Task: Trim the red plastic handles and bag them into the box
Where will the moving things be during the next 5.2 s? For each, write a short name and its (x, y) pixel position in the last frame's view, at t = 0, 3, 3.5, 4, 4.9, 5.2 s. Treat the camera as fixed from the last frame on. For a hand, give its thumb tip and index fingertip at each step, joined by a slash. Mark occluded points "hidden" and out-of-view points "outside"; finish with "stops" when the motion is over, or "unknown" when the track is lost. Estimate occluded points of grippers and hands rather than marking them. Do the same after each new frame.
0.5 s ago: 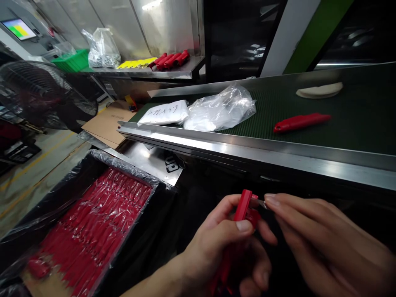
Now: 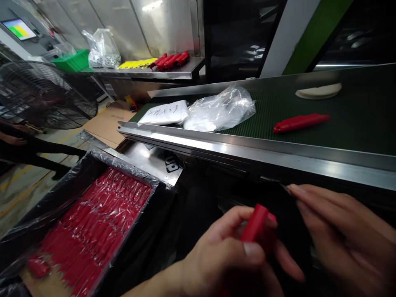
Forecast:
red plastic handle: (255, 235) (203, 195) (201, 201) (189, 194) (194, 202) (201, 208)
trimming knife with pale handle: (287, 190) (333, 135) (314, 136) stops
small clear plastic bag: hidden hidden hidden (215, 115) (213, 187) (222, 200)
left hand: (254, 242)/(266, 221) (204, 170)/(207, 165) (210, 208)/(210, 203) (196, 196)/(199, 193) (210, 190)/(201, 185) (220, 200)/(211, 189)
right hand: (299, 218)/(291, 198) (363, 159)/(346, 140) (237, 123)/(235, 127) (222, 113)/(224, 118) (216, 191)/(219, 189) (220, 202)/(233, 214)

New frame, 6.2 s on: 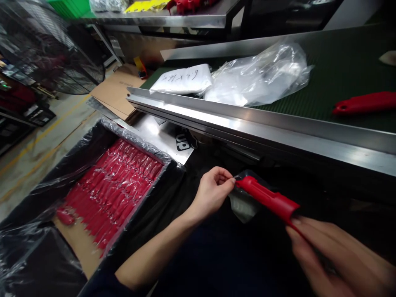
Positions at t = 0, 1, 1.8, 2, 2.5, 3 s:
red plastic handle: (271, 202) (244, 186) (215, 189) (215, 193) (206, 186) (206, 201)
small clear plastic bag: (249, 185) (230, 179) (206, 184) (203, 186) (203, 184) (204, 197)
left hand: (235, 180)/(232, 181) (224, 186)/(227, 189) (200, 186)/(202, 187) (196, 185)/(197, 187) (197, 182)/(197, 187) (197, 190)/(196, 195)
right hand: (289, 236)/(286, 228) (256, 206)/(257, 199) (228, 211)/(219, 202) (233, 212)/(224, 202) (219, 205)/(208, 197) (220, 210)/(208, 208)

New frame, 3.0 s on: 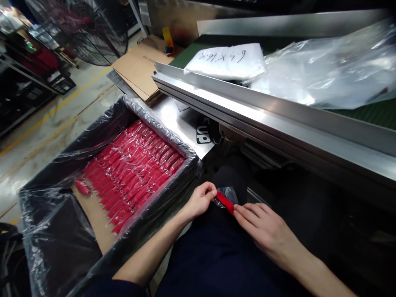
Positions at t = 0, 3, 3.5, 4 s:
red plastic handle: (226, 203) hidden (85, 192) (85, 192)
small clear plastic bag: (225, 198) hidden (87, 195) (87, 195)

